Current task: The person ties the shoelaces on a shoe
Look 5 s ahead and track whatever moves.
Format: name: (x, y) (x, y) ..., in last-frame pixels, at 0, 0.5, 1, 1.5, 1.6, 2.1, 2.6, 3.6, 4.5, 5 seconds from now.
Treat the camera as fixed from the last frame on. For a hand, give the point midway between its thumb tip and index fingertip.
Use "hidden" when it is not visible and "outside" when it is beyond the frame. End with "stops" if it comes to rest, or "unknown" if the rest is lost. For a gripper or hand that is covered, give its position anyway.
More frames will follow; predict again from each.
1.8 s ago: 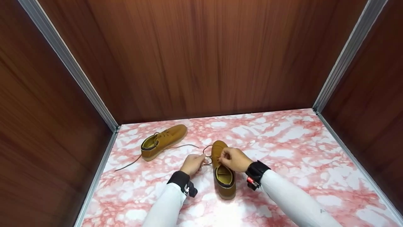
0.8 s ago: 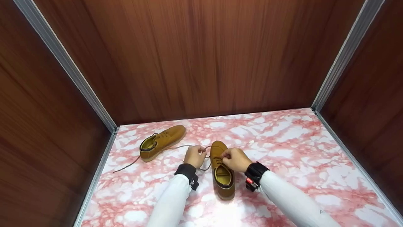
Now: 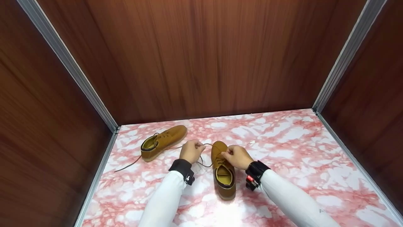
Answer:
left hand: (208, 145) (207, 148) (207, 153) (217, 159) (219, 161) (221, 167) (212, 153) (222, 154) (221, 155) (219, 154)
right hand: (228, 153) (230, 153) (230, 153) (230, 154) (230, 154) (231, 154) (230, 154) (228, 154) (230, 165) (231, 165)

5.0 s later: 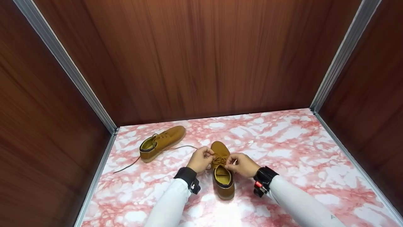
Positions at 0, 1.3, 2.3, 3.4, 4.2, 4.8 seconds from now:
right hand: (229, 165) (232, 162) (230, 161) (229, 160) (225, 157) (227, 159)

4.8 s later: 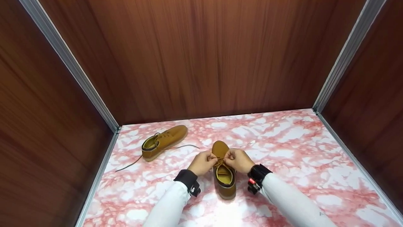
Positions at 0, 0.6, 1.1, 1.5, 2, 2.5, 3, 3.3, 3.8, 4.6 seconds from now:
left hand: (220, 158) (223, 166) (226, 171) (226, 170) (227, 172) (217, 156) (223, 156) stops

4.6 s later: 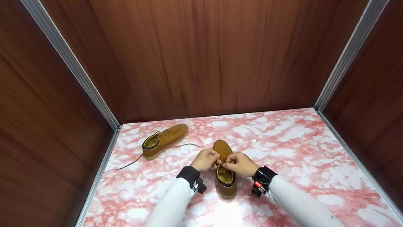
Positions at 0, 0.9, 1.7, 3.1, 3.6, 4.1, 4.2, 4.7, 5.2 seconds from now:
left hand: (223, 155) (213, 154) (214, 154) (205, 162) (203, 162) (208, 164) (210, 165) (209, 165) (215, 170)
right hand: (229, 164) (240, 153) (242, 155) (252, 158) (254, 158) (250, 159) (249, 159) (247, 155) (242, 165)

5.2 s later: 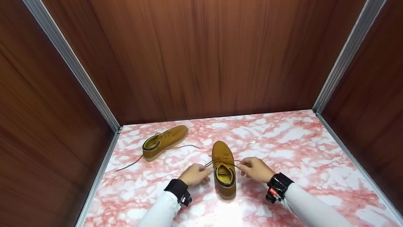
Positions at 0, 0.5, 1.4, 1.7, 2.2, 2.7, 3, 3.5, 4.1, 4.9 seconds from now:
tan lace-up shoe: (224, 170) (224, 169) (224, 169) (224, 169) (224, 169) (224, 169) (226, 160) (234, 144) stops
left hand: (214, 171) (223, 176) (222, 175) (223, 175) (222, 175) (224, 174) (228, 167) (236, 151) (231, 143) (231, 145)
right hand: (241, 165) (236, 176) (236, 174) (237, 175) (237, 175) (236, 175) (239, 167) (246, 149) stops

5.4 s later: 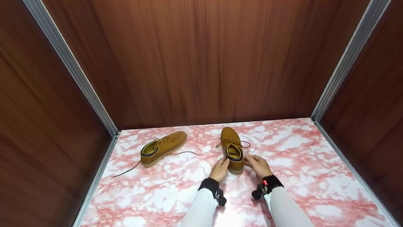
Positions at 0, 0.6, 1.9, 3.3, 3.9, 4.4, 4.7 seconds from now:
tan lace-up shoe: (163, 148) (163, 148) (163, 148) (163, 147) (167, 151) (170, 152) (175, 153)
left hand: (231, 155) (230, 158) (189, 143) (147, 146) (158, 155) (165, 154) (169, 157)
right hand: (248, 154) (249, 155) (239, 151) (205, 174) (199, 170) (202, 168) (205, 166)

